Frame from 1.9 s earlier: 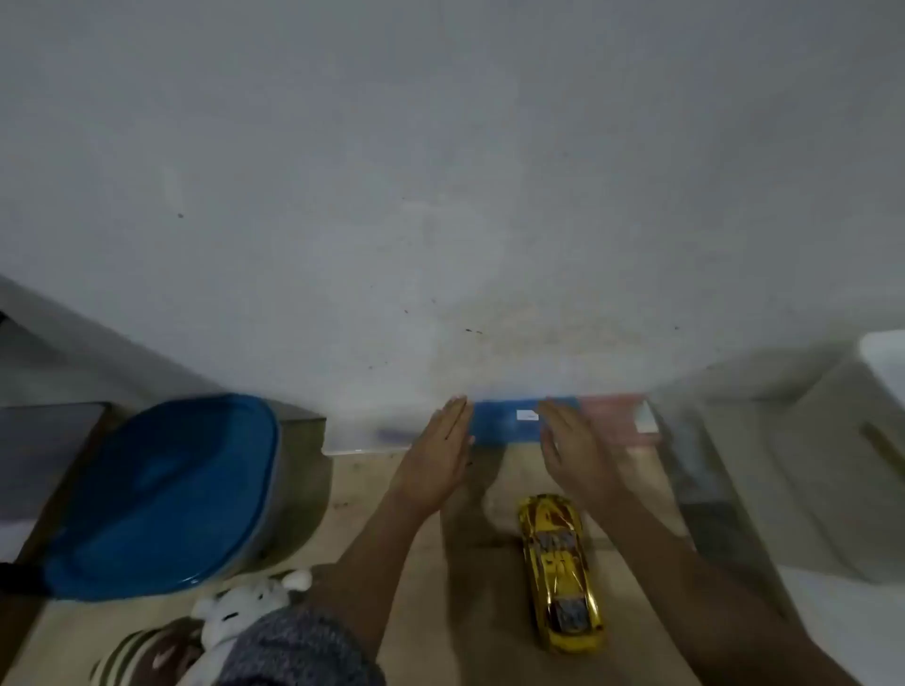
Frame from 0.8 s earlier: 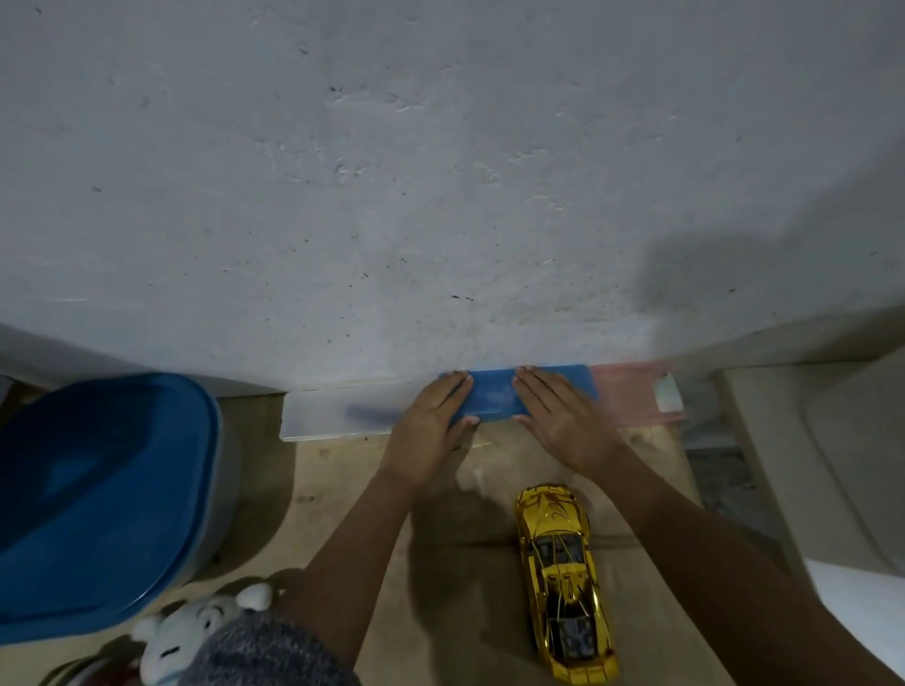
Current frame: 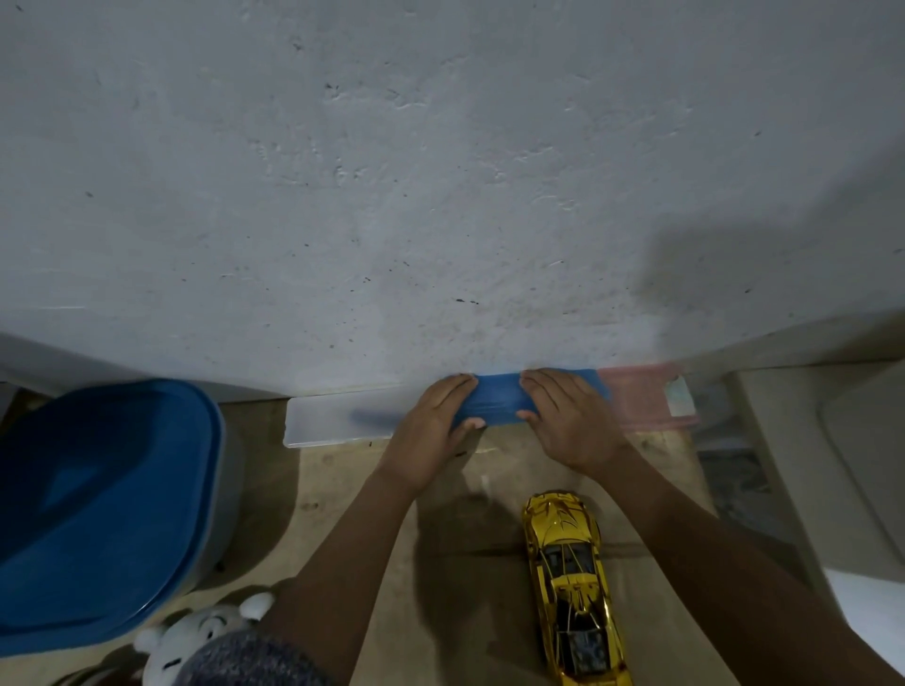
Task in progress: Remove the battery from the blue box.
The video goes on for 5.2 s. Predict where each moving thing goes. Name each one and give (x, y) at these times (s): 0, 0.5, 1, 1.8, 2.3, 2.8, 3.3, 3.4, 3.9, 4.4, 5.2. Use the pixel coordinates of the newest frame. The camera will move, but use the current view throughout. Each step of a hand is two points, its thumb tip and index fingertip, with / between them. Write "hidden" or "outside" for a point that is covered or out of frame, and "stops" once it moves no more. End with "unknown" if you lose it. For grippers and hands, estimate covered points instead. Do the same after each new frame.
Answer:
bunch of blue batteries: hidden (510, 410) (510, 410) (476, 424) (466, 422) (460, 421) (454, 421) (463, 421) (512, 459) (519, 456) (519, 456)
left hand: (478, 413)/(470, 373) (483, 436)/(479, 370) (471, 382)/(475, 370) (468, 371)/(474, 368) (470, 369)/(474, 364) (468, 372)/(475, 365) (469, 371)/(477, 364) (468, 372)/(478, 364) (464, 377)/(474, 363) (465, 416)/(475, 388) (457, 433)/(479, 393)
right hand: (517, 397)/(529, 377) (520, 388)/(529, 380) (550, 417)/(544, 411) (468, 422)/(480, 404) (452, 435)/(478, 402) (456, 424)/(470, 403) (448, 422)/(453, 407) (448, 418)/(457, 408) (505, 458)/(501, 428) (531, 417)/(527, 391) (525, 419)/(513, 393)

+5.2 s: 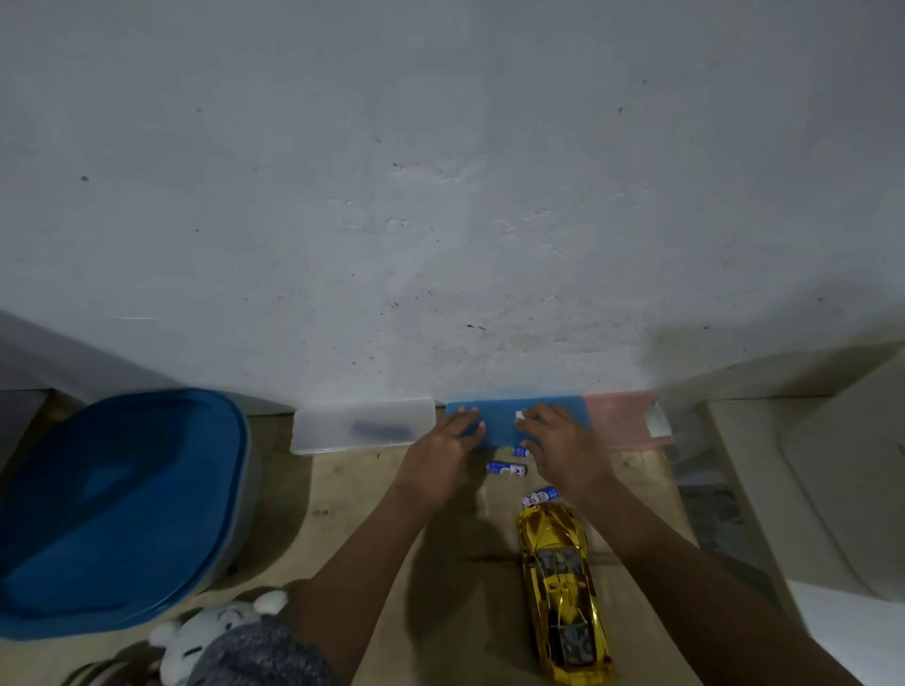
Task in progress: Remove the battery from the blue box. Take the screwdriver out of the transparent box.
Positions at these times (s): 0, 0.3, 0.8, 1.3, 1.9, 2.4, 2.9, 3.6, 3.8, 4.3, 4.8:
transparent plastic box: (363, 426) (363, 426) (363, 426) (346, 425) (344, 426) (354, 426) stops
black-handled screwdriver: hidden hidden hidden hidden (325, 428) (325, 428) (344, 438) (349, 443) (363, 432) (594, 510) (664, 610)
left hand: (463, 446)/(484, 410) (399, 443)/(389, 402) (334, 457)/(288, 428) (323, 444)/(293, 417) (326, 455)/(294, 421) (324, 459)/(288, 430) (322, 462)/(288, 430) (322, 459)/(289, 429) (324, 459)/(291, 429) (387, 450)/(353, 417) (630, 620)/(556, 532)
right hand: (525, 434)/(513, 411) (506, 427)/(499, 420) (370, 459)/(362, 427) (354, 436)/(364, 412) (338, 399)/(359, 398) (367, 403)/(369, 405) (376, 444)/(365, 423) (374, 444)/(364, 427) (379, 434)/(378, 421) (584, 503)/(585, 490) (653, 602)/(658, 595)

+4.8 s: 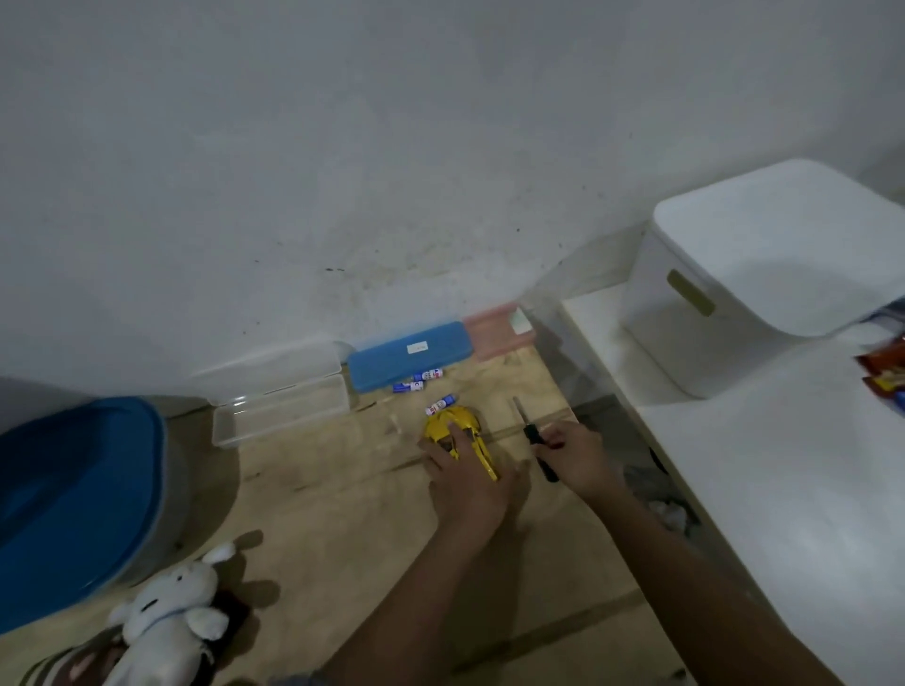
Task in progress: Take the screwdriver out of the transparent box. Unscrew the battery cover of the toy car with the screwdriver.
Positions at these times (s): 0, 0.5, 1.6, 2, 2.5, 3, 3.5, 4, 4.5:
black-handled screwdriver: (534, 440) (526, 455) (525, 449) (525, 449) (525, 449) (528, 440) (390, 282) (328, 285) (306, 295)
gold toy car: (462, 444) (429, 444) (374, 365) (389, 351) (356, 346) (380, 359) (318, 313) (287, 310) (269, 314)
left hand: (515, 458)/(450, 417) (458, 456)/(398, 410) (378, 412)/(324, 316) (381, 401)/(358, 328) (354, 396)/(330, 326) (383, 411)/(362, 338) (327, 370)/(283, 290) (296, 371)/(239, 289) (275, 379)/(215, 295)
right hand: (536, 445)/(540, 442) (515, 413)/(510, 401) (353, 311)/(361, 299) (367, 298)/(377, 284) (382, 279)/(380, 278) (522, 446)/(537, 442) (411, 292)/(404, 268) (360, 286)/(349, 268) (341, 281)/(333, 272)

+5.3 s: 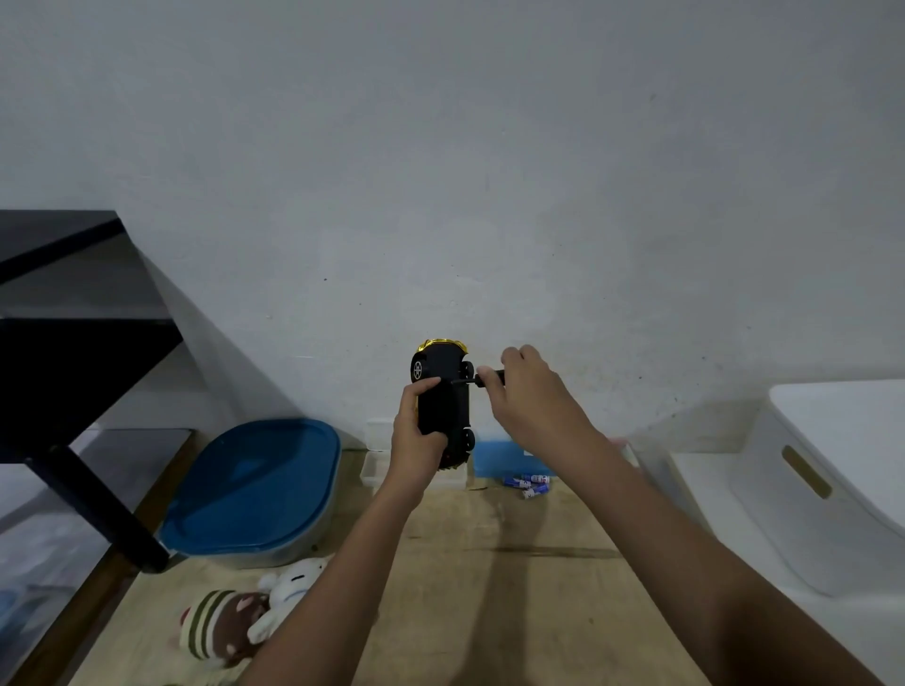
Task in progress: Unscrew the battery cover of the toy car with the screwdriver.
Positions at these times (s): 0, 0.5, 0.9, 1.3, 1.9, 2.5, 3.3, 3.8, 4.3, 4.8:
black-handled screwdriver: (491, 378) (489, 372) (488, 368) (485, 370) (483, 379) (468, 377) (472, 370) (462, 370) (446, 375) (442, 368)
gold toy car: (443, 403) (448, 404) (444, 398) (435, 394) (433, 397) (429, 400) (418, 388) (418, 391) (414, 396) (417, 400)
left hand: (439, 445)/(443, 383) (447, 446)/(446, 384) (439, 439)/(439, 373) (433, 435)/(432, 373) (426, 439)/(434, 375) (423, 443)/(430, 381) (421, 428)/(414, 367) (414, 433)/(419, 369) (411, 436)/(411, 376) (417, 442)/(411, 379)
right hand: (485, 361)/(497, 363) (489, 351)/(497, 358) (496, 352)/(496, 358) (501, 350)/(496, 362) (500, 354)/(498, 379) (464, 360)/(470, 366) (485, 362)/(482, 374) (471, 370)/(469, 363) (453, 352)/(468, 354) (467, 373)/(444, 359)

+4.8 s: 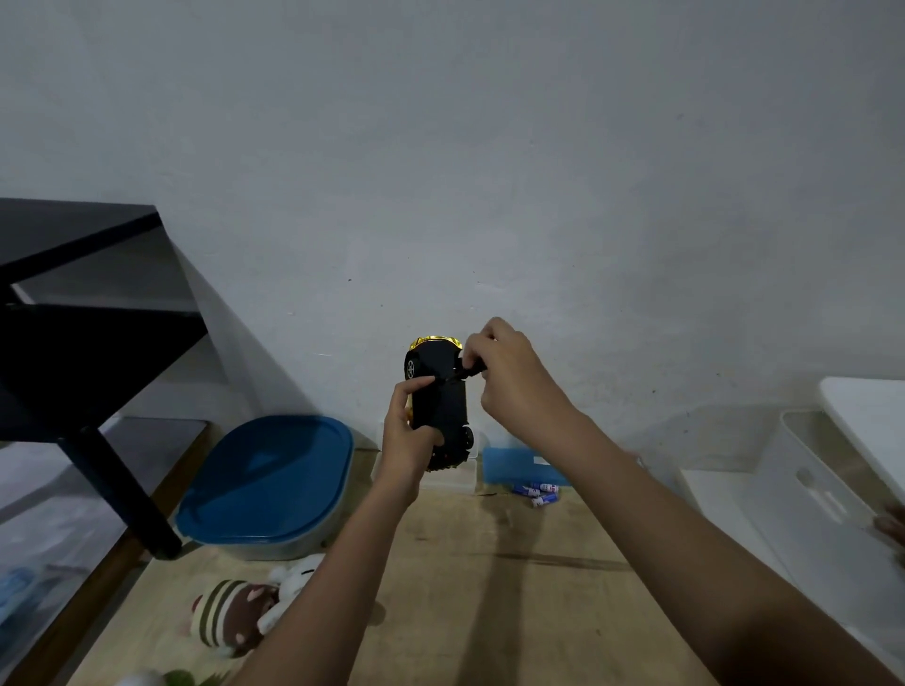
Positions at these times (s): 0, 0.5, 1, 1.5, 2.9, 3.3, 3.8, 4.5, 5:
black-handled screwdriver: (470, 369) (474, 370) (483, 361) (484, 361) (486, 373) (486, 383) (487, 374) (490, 374) (589, 474)
gold toy car: (438, 402) (441, 405) (443, 402) (451, 403) (451, 408) (456, 416) (455, 412) (449, 413) (434, 471)
left hand: (436, 442)/(433, 381) (436, 445)/(436, 384) (441, 439)/(437, 382) (450, 441)/(444, 382) (449, 448)/(445, 385) (455, 454)/(450, 393) (457, 451)/(449, 390) (452, 450)/(440, 390) (437, 512)/(428, 450)
right hand: (489, 377)/(467, 362) (482, 351)/(482, 355) (471, 370)/(464, 360) (494, 363)/(486, 361) (483, 353)/(492, 353) (492, 368)/(494, 377) (482, 362)/(484, 354) (507, 375)/(478, 366) (595, 482)/(592, 473)

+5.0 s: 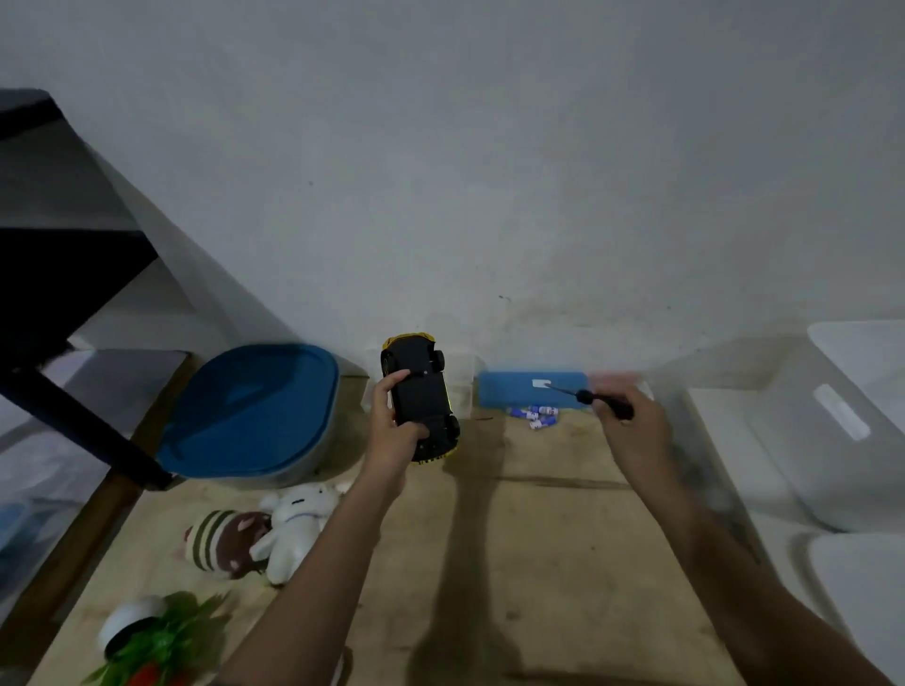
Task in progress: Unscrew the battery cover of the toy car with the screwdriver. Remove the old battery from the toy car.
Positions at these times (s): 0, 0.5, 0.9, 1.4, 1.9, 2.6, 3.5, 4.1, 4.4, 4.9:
black-handled screwdriver: (590, 397) (603, 481) (606, 489) (606, 489) (606, 489) (606, 489) hidden hidden hidden hidden
gold toy car: (420, 397) (451, 435) (462, 425) (454, 420) (439, 421) (406, 415) (438, 360) (443, 344) stops
black battery cover: (421, 397) (421, 397) (421, 397) (455, 420) (454, 399) (515, 488) stops
single blue and white battery: hidden hidden hidden hidden (408, 403) (408, 403) (408, 403) (435, 325) (433, 323) (425, 315)
left hand: (424, 439)/(412, 375) (452, 476)/(445, 414) (472, 461)/(454, 401) (469, 456)/(448, 393) (452, 457)/(431, 389) (420, 448)/(391, 385) (456, 404)/(424, 332) (460, 388)/(428, 317) (458, 386)/(426, 315) (458, 382)/(425, 310)
right hand: (596, 403)/(593, 394) (609, 502)/(612, 492) (502, 414)/(489, 402) (474, 405)/(469, 391) (477, 385)/(474, 390) (549, 476)/(545, 477) (468, 345)/(453, 350) (475, 328)/(461, 328) (476, 324)/(461, 326) (451, 321)/(467, 315)

